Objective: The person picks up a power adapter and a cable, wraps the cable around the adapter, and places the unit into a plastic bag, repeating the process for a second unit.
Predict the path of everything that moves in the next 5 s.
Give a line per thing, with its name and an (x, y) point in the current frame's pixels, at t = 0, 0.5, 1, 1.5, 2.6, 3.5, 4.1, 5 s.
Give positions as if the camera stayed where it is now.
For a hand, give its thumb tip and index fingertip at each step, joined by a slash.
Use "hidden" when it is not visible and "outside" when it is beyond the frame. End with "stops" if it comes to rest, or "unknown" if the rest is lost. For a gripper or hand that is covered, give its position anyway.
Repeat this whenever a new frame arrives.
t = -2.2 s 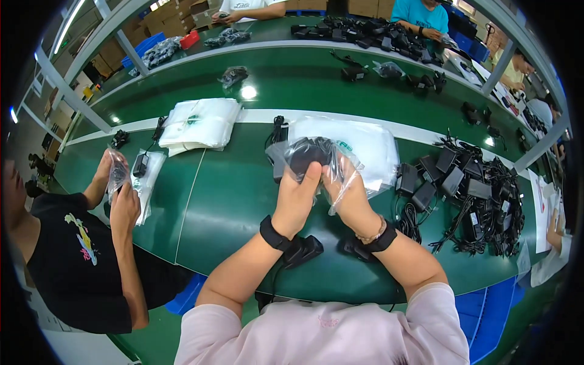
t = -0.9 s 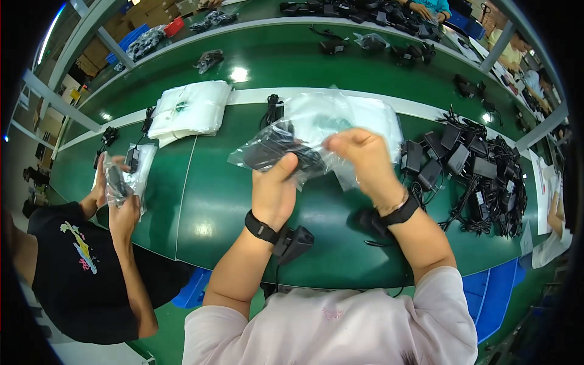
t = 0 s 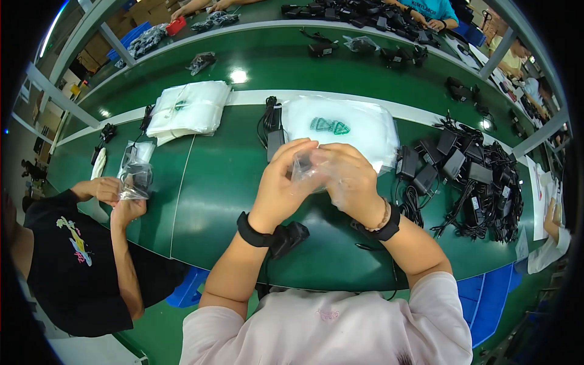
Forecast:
black power adapter in clear bag: (315, 169) (311, 165) (311, 169) (366, 62) (352, 58) stops
black power adapter with cable: (320, 48) (320, 48) (320, 48) (320, 48) outside (252, 128) (310, 171) (307, 171)
left hand: (317, 170)/(310, 145) (301, 162)/(302, 156) (292, 154)/(294, 147) (266, 162)/(271, 159) (274, 175)/(271, 167) (217, 113)/(252, 91) (323, 166)/(312, 151) (321, 175)/(311, 159)
right hand: (326, 163)/(320, 156) (329, 147)/(313, 148) (330, 153)/(314, 151) (377, 69)/(374, 65) (312, 7)/outside (336, 181)/(322, 160) (339, 169)/(339, 137) (331, 180)/(323, 154)

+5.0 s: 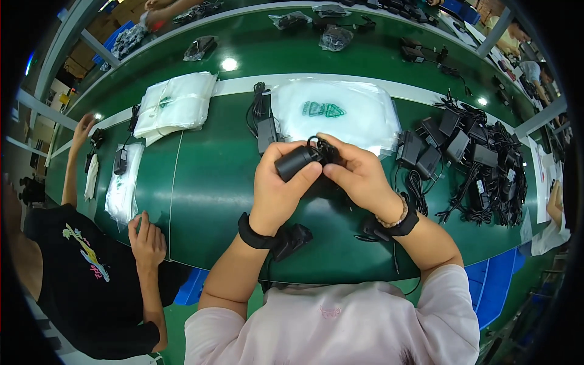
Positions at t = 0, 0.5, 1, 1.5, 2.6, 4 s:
black power adapter with cable: (301, 162) (295, 170) (282, 191) (294, 175) (523, 122) (399, 122)
left hand: (317, 167)/(305, 150) (316, 174)/(295, 151) (314, 197)/(287, 171) (318, 182)/(296, 156) (374, 125)/(354, 120) (376, 164)/(350, 162)
right hand: (328, 171)/(317, 143) (314, 189)/(317, 137) (326, 168)/(311, 170) (330, 172)/(313, 164) (515, 125)/(510, 102) (417, 119)/(394, 116)

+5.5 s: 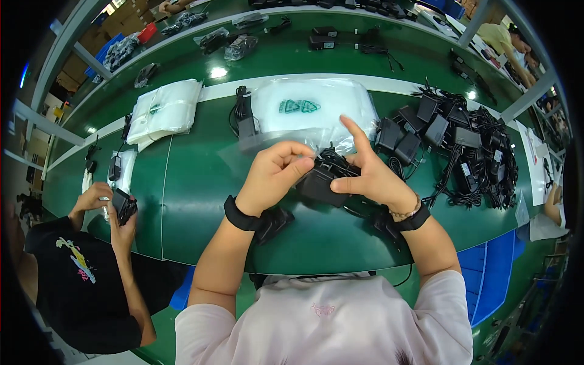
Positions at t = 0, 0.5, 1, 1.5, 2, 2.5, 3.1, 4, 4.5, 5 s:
black power adapter with cable: (327, 181) (327, 180) (322, 181) (322, 169) (331, 152) (311, 141) (288, 126) (282, 146) (240, 137) (248, 142)
clear plastic bag: (287, 146) (304, 142) (299, 128) (275, 131) (297, 132) (286, 127) (283, 119) (288, 148) (251, 129) (264, 122)
left hand: (311, 161)/(311, 160) (289, 156)/(277, 145) (292, 164)/(283, 152) (312, 171)/(306, 164) (324, 168)/(320, 164) (335, 162)/(332, 156) (253, 115)/(238, 96) (300, 160)/(300, 146) (245, 136)/(247, 125) (263, 142)/(263, 122)
right hand: (333, 179)/(330, 147) (334, 187)/(331, 152) (331, 188)/(330, 148) (326, 185)/(329, 143) (335, 161)/(339, 112) (324, 154)/(336, 102) (301, 127)/(309, 75) (302, 153)/(301, 104) (325, 114)/(333, 78) (331, 105)/(322, 92)

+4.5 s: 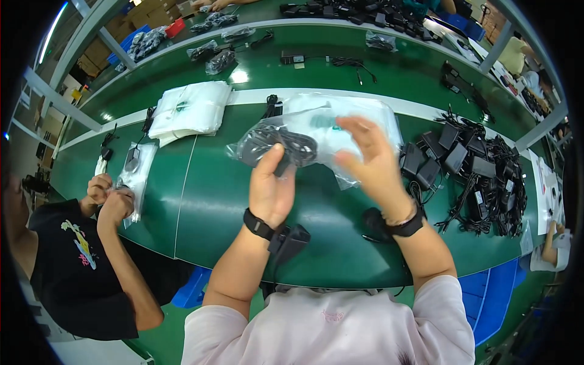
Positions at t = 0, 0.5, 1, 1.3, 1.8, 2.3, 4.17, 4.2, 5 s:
black power adapter with cable: (274, 148) (283, 155) (319, 163) (319, 170) (318, 175) (340, 200) (373, 56) stops
clear plastic bag: (285, 141) (300, 137) (324, 163) (320, 165) (316, 172) (340, 197) (373, 56) stops
black power adapter with cable: (452, 83) (452, 83) (452, 83) (452, 83) (452, 83) (452, 83) (316, 123) (305, 123) (324, 150)
left hand: (277, 147)/(280, 136) (297, 156)/(297, 136) (316, 161)/(311, 143) (307, 162)/(310, 163) (298, 161)/(302, 167) (305, 170)/(307, 162) (317, 125)/(318, 96) (308, 119)/(310, 93) (330, 153)/(319, 133)
right hand: (360, 136)/(369, 100) (369, 128)/(358, 113) (335, 159)/(329, 156) (340, 151)/(324, 153) (334, 150)/(317, 145) (358, 181)/(343, 166) (348, 134)/(334, 133) (344, 139)/(332, 134) (344, 154)/(345, 128)

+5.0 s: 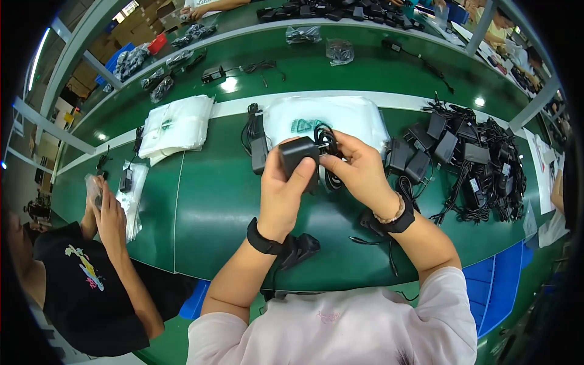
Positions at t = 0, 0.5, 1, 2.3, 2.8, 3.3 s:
black power adapter with cable: (301, 159) (292, 162) (266, 167) (437, 88) (506, 99) (430, 103)
clear plastic bag: (324, 123) (324, 123) (324, 123) (324, 123) (334, 132) (332, 133)
left hand: (308, 160)/(297, 141) (308, 164)/(290, 149) (302, 170)/(276, 155) (366, 146)/(352, 124) (347, 141)/(336, 140) (355, 154)/(338, 158)
right hand: (326, 159)/(325, 132) (321, 177)/(314, 142) (309, 193)/(299, 150) (443, 102)/(428, 94) (522, 118)/(500, 99) (445, 107)/(419, 107)

